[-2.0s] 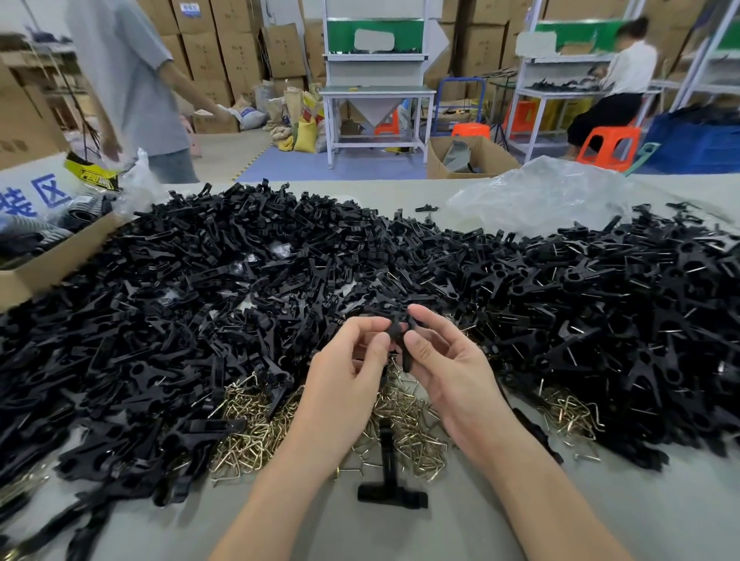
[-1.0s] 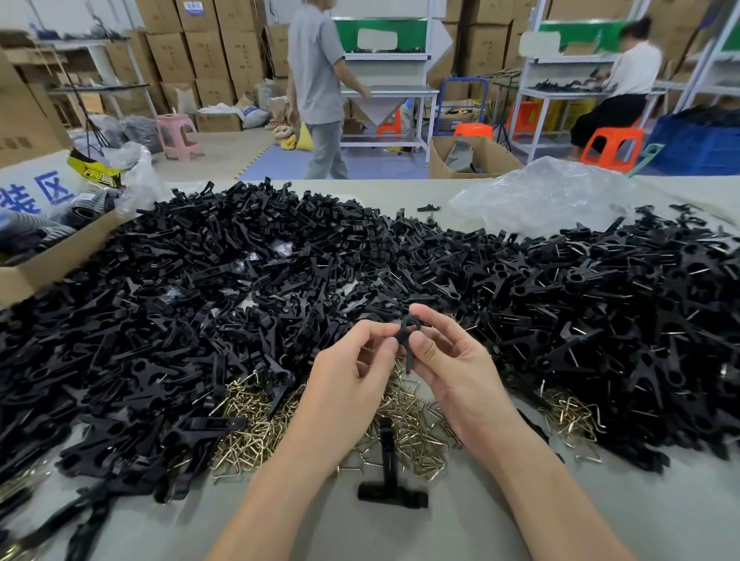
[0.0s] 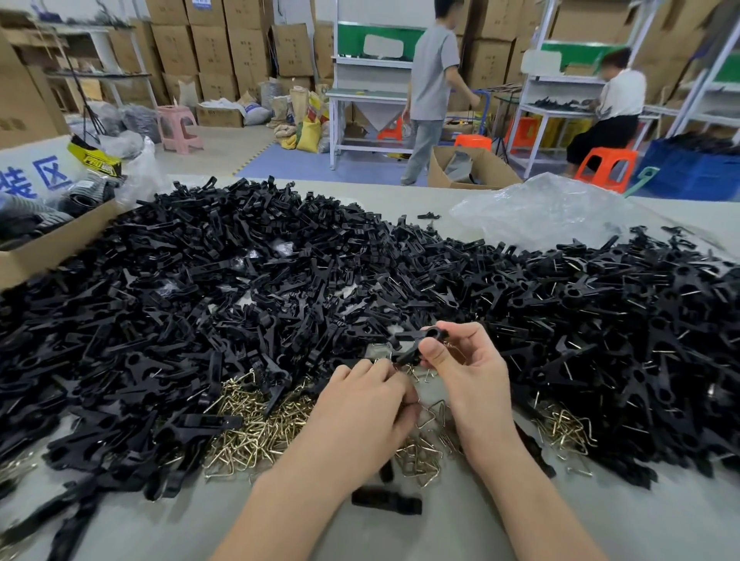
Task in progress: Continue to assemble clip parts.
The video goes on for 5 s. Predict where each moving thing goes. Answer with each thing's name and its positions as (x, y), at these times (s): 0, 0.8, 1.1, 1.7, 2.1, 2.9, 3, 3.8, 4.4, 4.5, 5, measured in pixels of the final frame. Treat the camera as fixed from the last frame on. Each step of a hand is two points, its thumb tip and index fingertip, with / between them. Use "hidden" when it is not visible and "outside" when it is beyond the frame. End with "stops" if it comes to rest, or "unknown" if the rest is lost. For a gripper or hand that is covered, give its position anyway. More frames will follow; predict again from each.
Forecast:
black plastic clip: (421, 341) (438, 338) (437, 337) (421, 353) (425, 345) (436, 342) (437, 342) (437, 331) (416, 338) (411, 339) (411, 342)
brass wire spring: hidden (388, 346) (403, 358) (394, 348) (395, 357) (398, 346) (400, 353) (410, 344) (404, 343) (401, 343) hidden
left hand: (422, 397)/(413, 388) (392, 356)/(382, 365) (397, 346)/(402, 357) (383, 337)/(393, 350) (389, 341)/(398, 356) (390, 331)/(396, 342) (399, 332)/(402, 345) (404, 352)/(412, 326) (397, 334)/(400, 335) (396, 338)/(397, 340) (416, 342)/(413, 354)
right hand: (420, 341)/(433, 327) (428, 330)/(443, 324) (452, 324)/(451, 321) (434, 332)/(403, 332) (445, 325)/(417, 329) (448, 322)/(422, 331) (451, 327)/(425, 331) (460, 323)/(444, 311) (429, 341)/(425, 322) (424, 344)/(419, 324) (424, 344)/(414, 326)

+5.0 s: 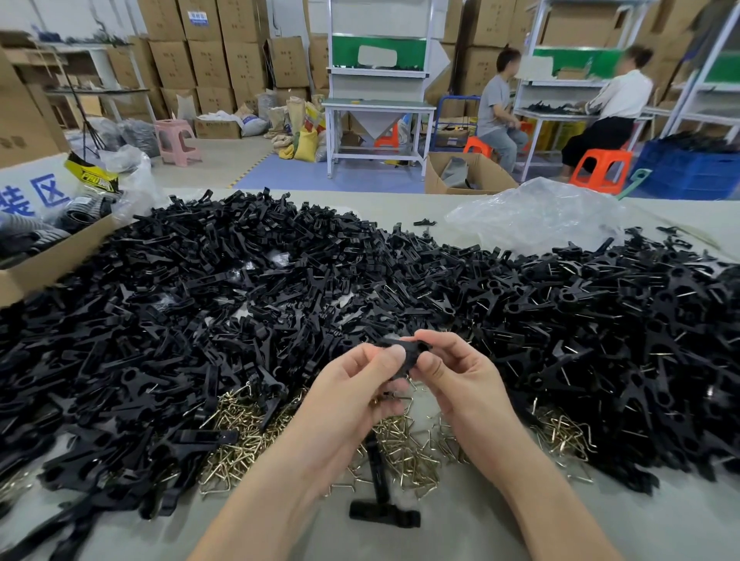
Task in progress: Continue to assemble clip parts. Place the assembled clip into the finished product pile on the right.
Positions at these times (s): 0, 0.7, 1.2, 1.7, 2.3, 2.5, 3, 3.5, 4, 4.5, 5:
black plastic clip: (405, 352) (379, 373) (382, 372) hidden hidden hidden hidden hidden hidden hidden hidden
black plastic clip half: hidden hidden hidden hidden (359, 350) (363, 350) (391, 363) (378, 332) (389, 337) (395, 342) (411, 343)
black plastic clip half: hidden hidden hidden hidden hidden hidden (401, 364) (422, 340) stops
left hand: (410, 352)/(407, 363) (403, 347)/(405, 399) (397, 346)/(405, 410) (409, 354)/(423, 347) (346, 370)/(342, 356) (342, 378)/(351, 361) (390, 350)/(411, 345) (380, 344)/(380, 304) (390, 350)/(386, 325) (397, 355)/(392, 333) (391, 354)/(403, 329)
right hand: (417, 354)/(408, 335) (393, 364)/(363, 359) (377, 390)/(359, 356) (602, 208)/(553, 219) (413, 356)/(395, 339) (415, 357)/(397, 338) (404, 353)/(384, 339) (422, 349)/(418, 321) (416, 350)/(410, 323) (412, 355)/(407, 327) (418, 343)/(395, 336)

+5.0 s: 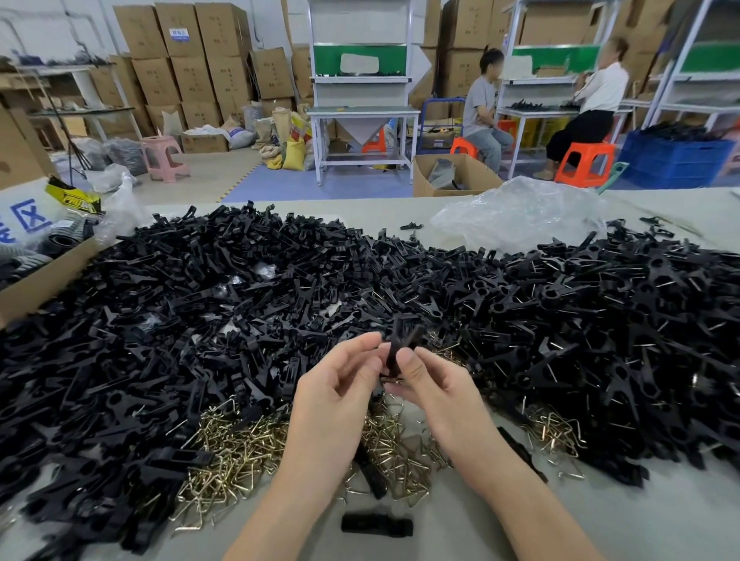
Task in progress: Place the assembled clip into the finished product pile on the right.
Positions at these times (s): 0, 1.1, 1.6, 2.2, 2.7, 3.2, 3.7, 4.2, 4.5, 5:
black plastic clip half: (394, 350) (409, 341) (419, 336) (392, 362) (384, 369) (389, 368) (415, 339) (426, 337) (425, 337) (417, 339)
black plastic clip half: (404, 346) (416, 337) (428, 331) (394, 357) (388, 362) (392, 361) (422, 332) (433, 330) (431, 330) (422, 333)
brass wire spring: hidden (366, 372) (362, 362) (357, 350) (368, 348) (373, 353) hidden hidden hidden hidden
left hand: (376, 362)/(385, 337) (359, 351)/(368, 332) (379, 370)/(387, 345) (348, 348)/(356, 347) (360, 348)/(364, 356) (364, 353)/(368, 362) (362, 304)/(346, 268) (404, 399)/(391, 386) (399, 388)/(387, 383) (372, 385)/(386, 365)
right hand: (401, 349)/(378, 345) (402, 356)/(390, 343) (416, 346)/(401, 333) (385, 376)/(386, 345) (378, 381)/(384, 360) (385, 379)/(390, 358) (416, 348)/(427, 335) (420, 345)/(434, 334) (419, 344)/(432, 335) (413, 348)/(425, 334)

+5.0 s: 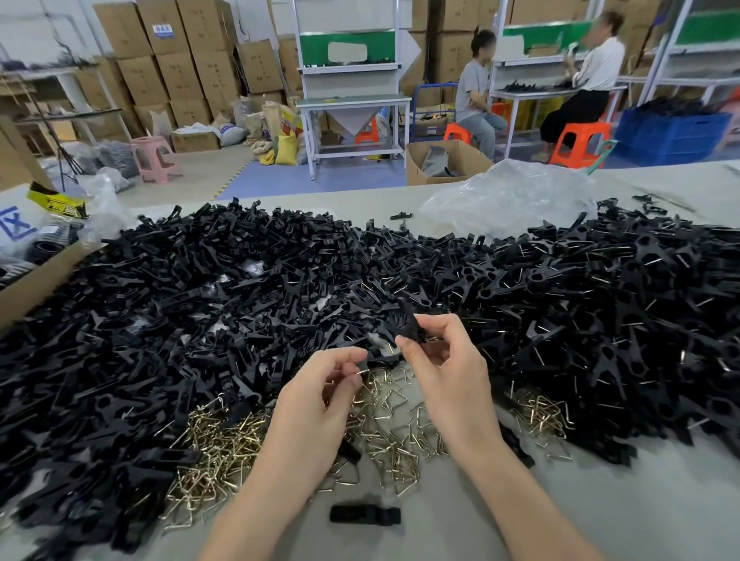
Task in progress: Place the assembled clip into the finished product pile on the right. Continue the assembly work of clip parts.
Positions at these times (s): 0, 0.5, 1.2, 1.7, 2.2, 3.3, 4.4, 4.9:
black plastic clip half: (401, 329) (380, 355) (368, 366) (361, 370) (337, 389) (335, 389) hidden hidden
black plastic clip half: (406, 323) (382, 348) (368, 358) (361, 363) (339, 386) (338, 386) hidden hidden
brass wire spring: (360, 371) (344, 357) (349, 361) hidden hidden hidden hidden hidden
left hand: (358, 376)/(370, 356) (333, 353)/(338, 357) (341, 354)/(344, 363) (351, 367)/(355, 384) (374, 391)/(397, 385) (364, 384)/(378, 401) (427, 543)/(411, 454) (287, 379)/(235, 332)
right hand: (397, 338)/(408, 323) (373, 364)/(378, 344) (365, 377)/(367, 357) (366, 379)/(357, 356) (353, 401)/(327, 381) (356, 422)/(321, 373) (409, 359)/(399, 328) (362, 421)/(369, 376)

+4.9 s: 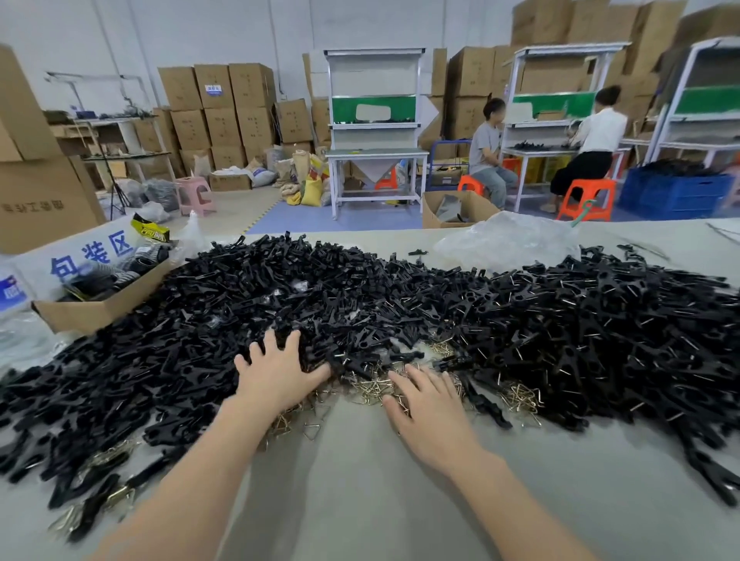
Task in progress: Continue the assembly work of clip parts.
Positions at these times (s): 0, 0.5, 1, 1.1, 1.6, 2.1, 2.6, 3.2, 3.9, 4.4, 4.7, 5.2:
black plastic clip half: hidden (337, 340) (307, 321) (304, 324) (314, 311) (394, 353) (430, 335) (413, 343) (403, 345) (403, 346) (403, 349) (429, 339)
black plastic clip half: hidden hidden hidden hidden hidden hidden (309, 337) (384, 342) (397, 346) (397, 347) (397, 350) (425, 337)
left hand: (332, 361)/(293, 328) (340, 354)/(331, 333) (318, 322)/(305, 320) (317, 325)/(299, 329) (324, 306)/(303, 327) (404, 358)/(391, 358) (317, 334)/(300, 319) (389, 349)/(392, 332) (392, 350)/(397, 345) (389, 348)/(396, 344) (388, 351)/(401, 345) (432, 418)/(419, 379)
right hand: (386, 393)/(391, 366) (388, 391)/(389, 370) (398, 388)/(393, 365) (401, 388)/(392, 364) (407, 363)/(390, 341) (404, 348)/(392, 344) (433, 326)/(427, 337) (415, 348)/(413, 339) (396, 356)/(395, 335) (399, 357)/(398, 333) (395, 362)/(395, 333) (420, 338)/(428, 328)

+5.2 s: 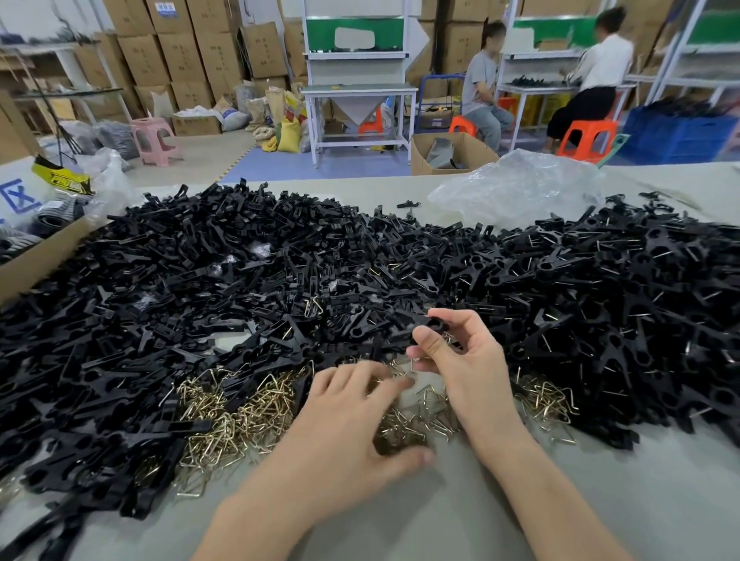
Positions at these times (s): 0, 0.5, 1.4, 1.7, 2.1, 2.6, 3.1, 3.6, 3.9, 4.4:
black plastic clip half: (428, 327) (416, 333) (416, 329) (397, 336) (401, 336) (393, 341) (389, 347) (369, 384) (359, 377) (364, 377)
black plastic clip half: (423, 324) (411, 328) (411, 325) (392, 330) (397, 330) (388, 336) (384, 340) (358, 375) (348, 370) (352, 372)
brass wire spring: hidden (372, 359) (366, 357) (354, 345) (348, 357) (364, 342) (372, 349) hidden hidden hidden
left hand: (435, 445)/(414, 379) (368, 358)/(375, 341) (357, 356)/(364, 353) (348, 342)/(358, 344) (340, 349)/(349, 349) (353, 335)/(360, 341) (375, 346)/(382, 350) (398, 360)/(420, 381) (385, 351)/(394, 399) (385, 357)/(382, 406)
right hand: (416, 326)/(426, 312) (410, 329)/(420, 316) (411, 328)/(422, 315) (394, 341)/(404, 323) (397, 341)/(406, 322) (389, 353)/(393, 327) (383, 360)/(387, 337) (379, 374)/(361, 355) (372, 373)/(345, 352) (366, 398)/(341, 356)

